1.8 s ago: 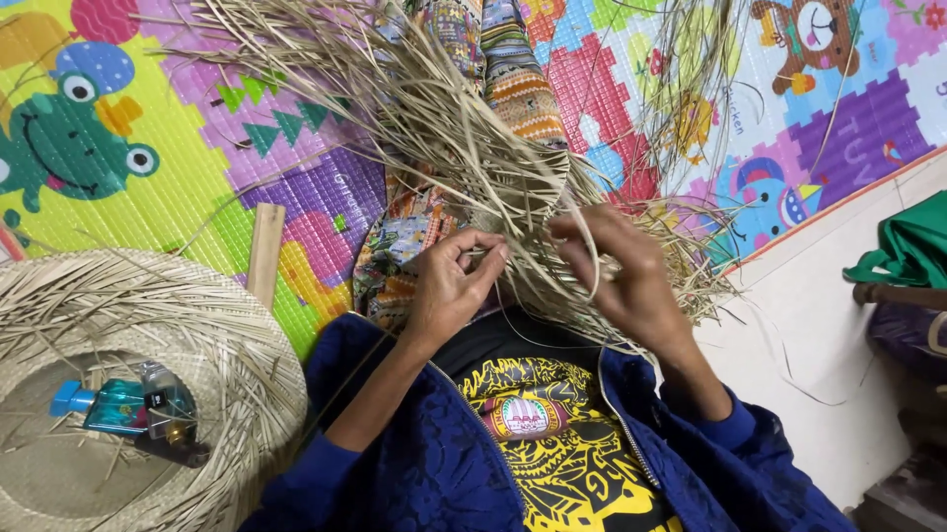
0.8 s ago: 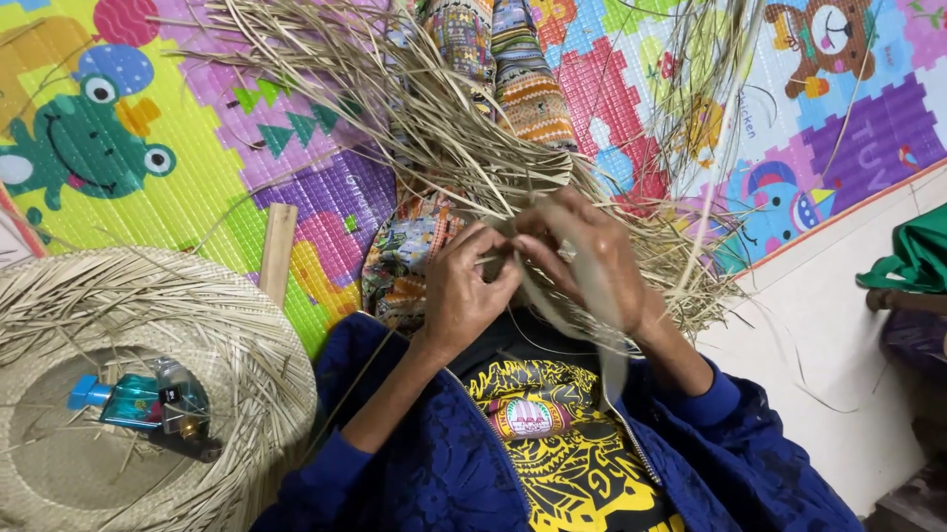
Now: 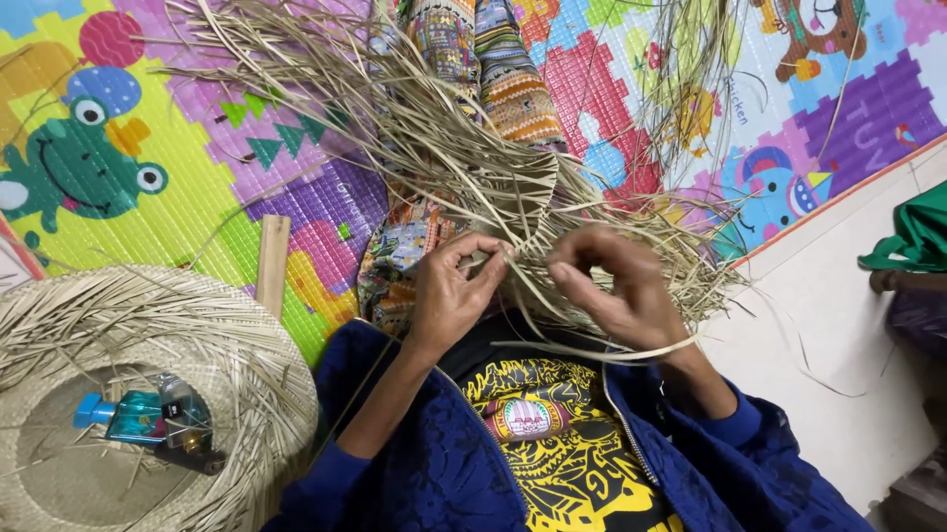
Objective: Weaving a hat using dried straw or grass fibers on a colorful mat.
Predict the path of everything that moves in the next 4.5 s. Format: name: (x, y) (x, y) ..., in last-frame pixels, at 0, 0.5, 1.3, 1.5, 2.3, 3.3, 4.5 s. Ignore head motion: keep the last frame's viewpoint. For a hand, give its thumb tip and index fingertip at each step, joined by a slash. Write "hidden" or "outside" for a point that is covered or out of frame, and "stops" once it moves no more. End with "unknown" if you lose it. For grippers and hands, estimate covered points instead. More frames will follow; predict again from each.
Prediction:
partly woven straw piece with long loose strands: (530, 204) (533, 203) (546, 193) (547, 194) (524, 190) (532, 190) (528, 197)
right hand: (549, 275)/(546, 268) (527, 278)/(530, 276) (517, 260)/(523, 260) (535, 274)/(538, 270) (528, 264)/(533, 255) (517, 247)/(522, 228) (532, 221)/(539, 216)

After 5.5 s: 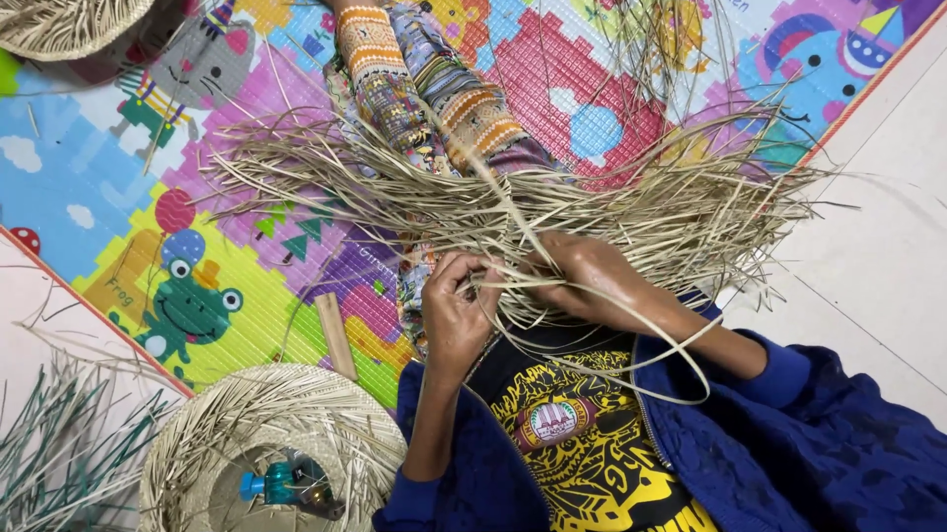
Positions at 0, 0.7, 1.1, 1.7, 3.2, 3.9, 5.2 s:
left hand: (496, 266)/(495, 266) (495, 260)/(492, 255) (489, 241)/(483, 244) (493, 240)/(489, 234) (436, 318)/(440, 316) (483, 280)/(479, 276) (496, 282)/(484, 277)
right hand: (535, 287)/(536, 273) (561, 259)/(556, 251) (754, 153)/(826, 56) (523, 272)/(518, 249) (518, 282)/(534, 287) (521, 295)/(534, 297) (485, 283)/(482, 271)

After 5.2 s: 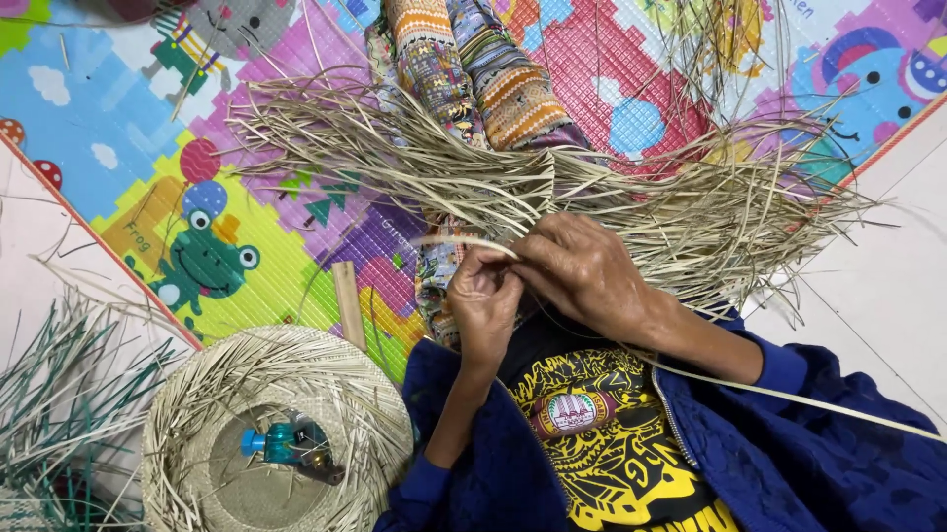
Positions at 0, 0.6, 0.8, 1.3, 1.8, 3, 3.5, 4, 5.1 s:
partly woven straw piece with long loose strands: (545, 199) (535, 208) (536, 209) (543, 211) (545, 211) (545, 213) (546, 217) (540, 218) (543, 210)
left hand: (525, 263)/(514, 257) (510, 256)/(495, 242) (512, 271)/(494, 251) (525, 268)/(493, 250) (536, 276)/(505, 258) (533, 277)/(513, 262) (539, 281)/(520, 268) (517, 275)/(500, 260) (517, 258)/(519, 265)
right hand: (517, 263)/(516, 249) (614, 248)/(613, 239) (769, 213)/(765, 219) (576, 262)/(569, 253) (546, 287)/(559, 268) (551, 291)/(556, 278) (550, 287)/(557, 280) (566, 301)/(567, 295) (544, 305)/(533, 284)

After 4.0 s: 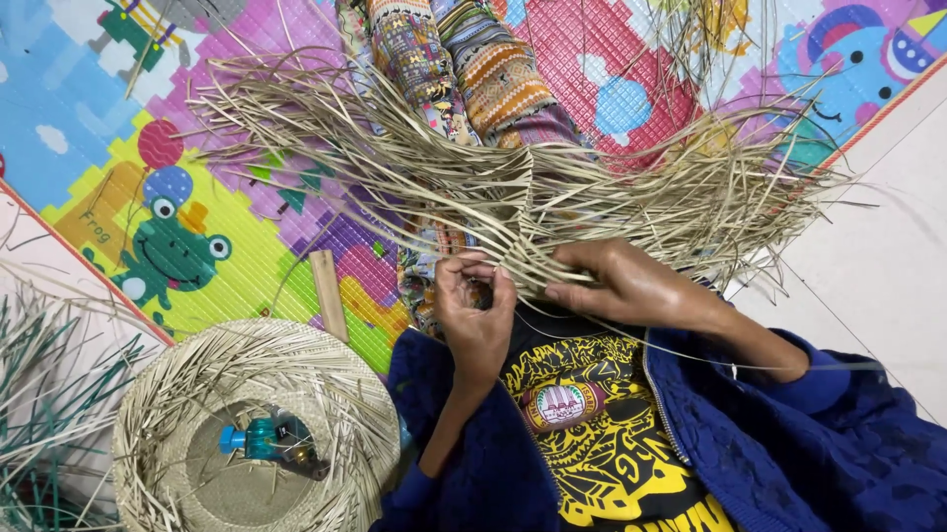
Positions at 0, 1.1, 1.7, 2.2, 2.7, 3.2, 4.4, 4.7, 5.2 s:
partly woven straw piece with long loose strands: (525, 210) (528, 200) (525, 199) (525, 189) (537, 188) (544, 192) (529, 199) (530, 201) (539, 190)
left hand: (503, 270)/(485, 255) (502, 251)/(504, 257) (499, 234)/(499, 238) (513, 246)/(505, 234) (524, 244)/(505, 224) (529, 235)/(505, 218) (491, 254)/(493, 246) (485, 255)/(494, 254) (506, 262)/(511, 259)
right hand: (554, 295)/(555, 288) (531, 299)/(519, 277) (601, 310)/(604, 298) (537, 231)/(514, 223) (530, 228)/(541, 229) (445, 433)/(424, 433) (534, 259)/(544, 271) (557, 275)/(565, 281) (516, 253)/(510, 240)

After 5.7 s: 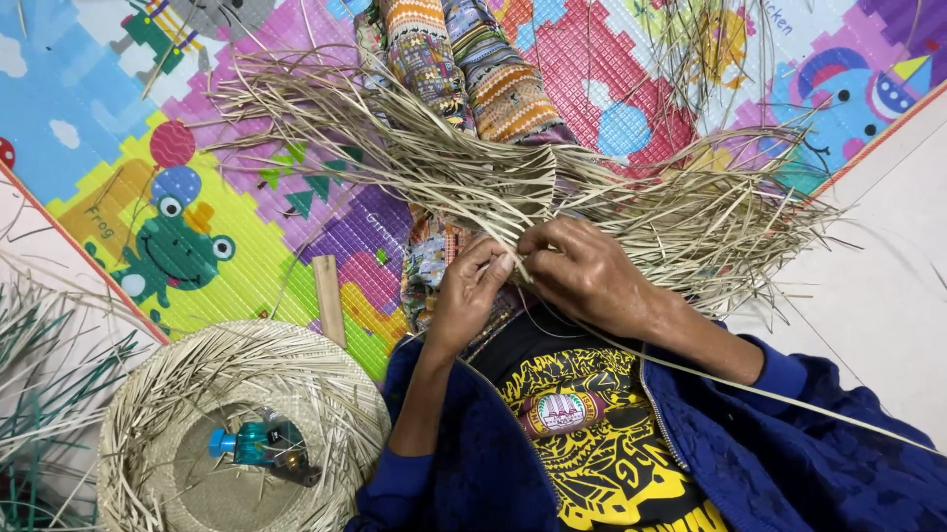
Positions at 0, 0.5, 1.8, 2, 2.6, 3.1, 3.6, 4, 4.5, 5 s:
partly woven straw piece with long loose strands: (545, 199) (550, 207) (527, 202) (522, 199) (539, 203) (544, 204) (543, 198) (545, 210) stops
left hand: (509, 258)/(518, 259) (517, 262)/(523, 271) (487, 237)/(495, 245) (486, 236)/(493, 246) (507, 246)/(499, 241) (523, 264)/(519, 259) (523, 269)/(529, 262) (521, 259)/(525, 270) (529, 260)/(526, 278) (532, 256)/(534, 261)
right hand: (526, 266)/(534, 268) (559, 277)/(561, 268) (544, 304)/(546, 283) (515, 329)/(506, 308) (595, 284)/(593, 277) (528, 270)/(534, 263) (506, 238)/(516, 238) (545, 276)/(544, 263) (554, 285)/(558, 274) (571, 251)/(576, 254)

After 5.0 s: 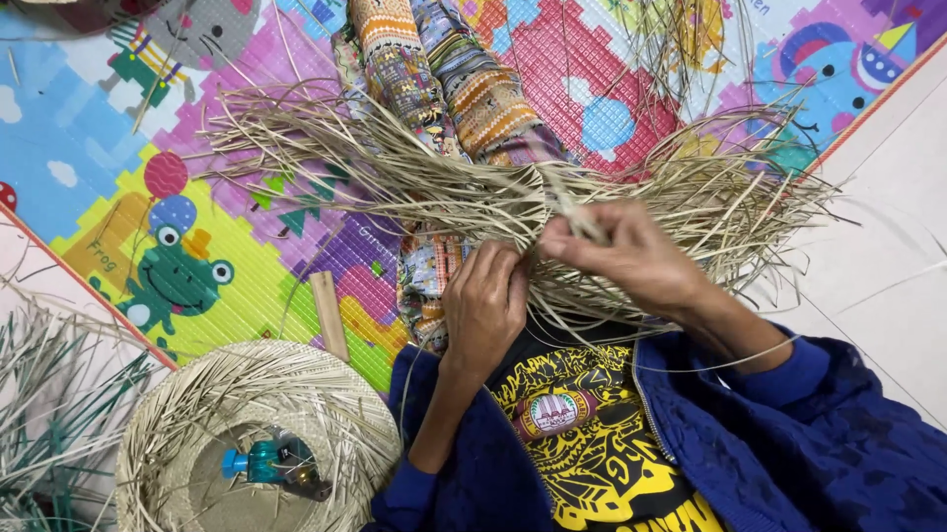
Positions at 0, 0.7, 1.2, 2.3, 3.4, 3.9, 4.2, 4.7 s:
right hand: (554, 253)/(559, 256) (528, 276)/(524, 258) (538, 282)/(541, 272) (521, 252)/(526, 238) (543, 264)/(544, 260) (522, 229)/(543, 222) (511, 228)/(523, 217) (518, 250)/(528, 239)

